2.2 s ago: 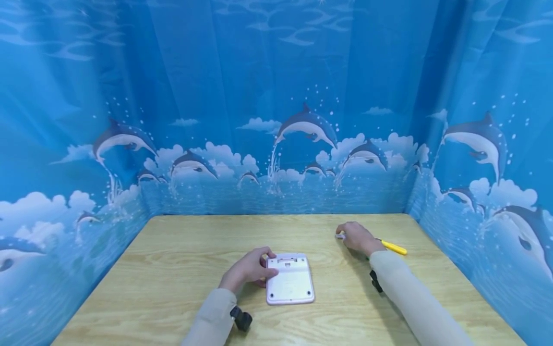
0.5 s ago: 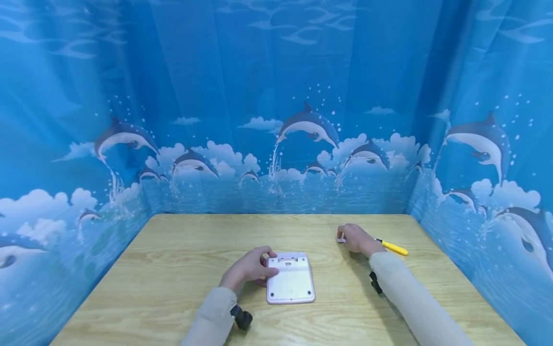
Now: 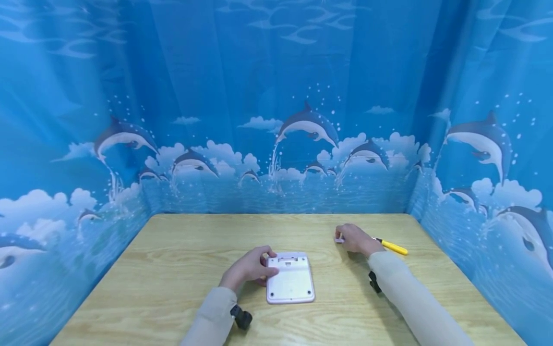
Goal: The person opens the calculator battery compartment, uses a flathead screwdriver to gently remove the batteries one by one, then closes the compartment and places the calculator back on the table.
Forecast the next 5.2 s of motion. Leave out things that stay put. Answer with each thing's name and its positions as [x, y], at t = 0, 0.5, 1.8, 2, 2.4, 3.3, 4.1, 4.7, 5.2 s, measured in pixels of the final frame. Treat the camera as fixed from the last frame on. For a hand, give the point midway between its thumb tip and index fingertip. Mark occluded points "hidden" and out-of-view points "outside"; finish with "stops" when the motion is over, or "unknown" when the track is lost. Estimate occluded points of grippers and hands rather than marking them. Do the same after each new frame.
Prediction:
small white battery cover: [340, 240] [330, 240] [303, 249] [302, 249] [296, 253] [287, 258] stops
right hand: [340, 243] [328, 241] [304, 249] [302, 250] [296, 255] [284, 261] [285, 259] [284, 257] [286, 261]

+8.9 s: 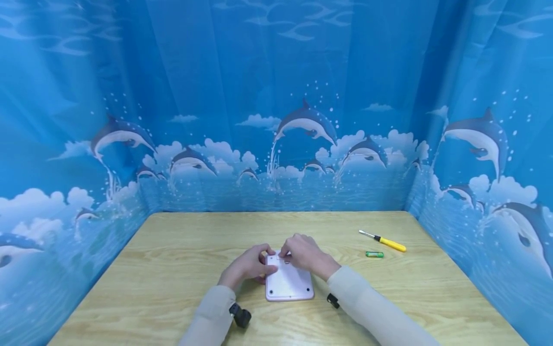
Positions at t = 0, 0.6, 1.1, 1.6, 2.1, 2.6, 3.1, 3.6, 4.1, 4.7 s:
right hand: [282, 259] [283, 260] [284, 259] [283, 259] [284, 259] [284, 259] [283, 259] [283, 259] [289, 251] [297, 256]

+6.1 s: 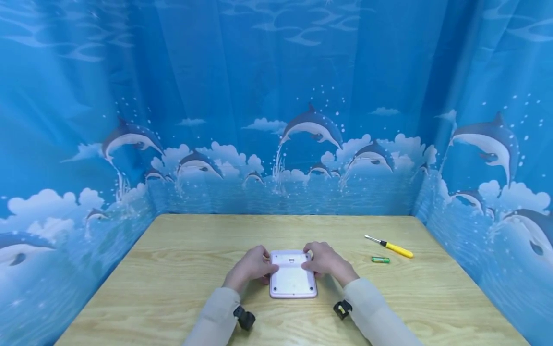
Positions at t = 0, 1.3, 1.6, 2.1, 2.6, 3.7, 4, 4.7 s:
pink and white calculator: [292, 274] [292, 273] [291, 273] [291, 271] [291, 270] [286, 255] [286, 254] [292, 256]
left hand: [273, 265] [274, 268] [274, 266] [276, 267] [276, 266] [284, 250] [283, 249] [291, 253]
right hand: [302, 259] [302, 261] [301, 262] [300, 262] [300, 263] [297, 266] [299, 258] [300, 231]

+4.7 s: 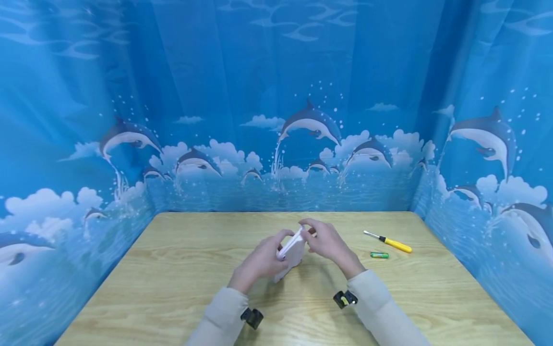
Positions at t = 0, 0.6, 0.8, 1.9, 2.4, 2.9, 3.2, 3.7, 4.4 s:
pink and white calculator: [291, 253] [297, 255] [298, 257] [291, 266] [286, 263] stops
left hand: [290, 250] [299, 261] [301, 264] [269, 252] [269, 251] stops
right hand: [300, 228] [304, 236] [308, 239] [307, 246] [303, 243] stops

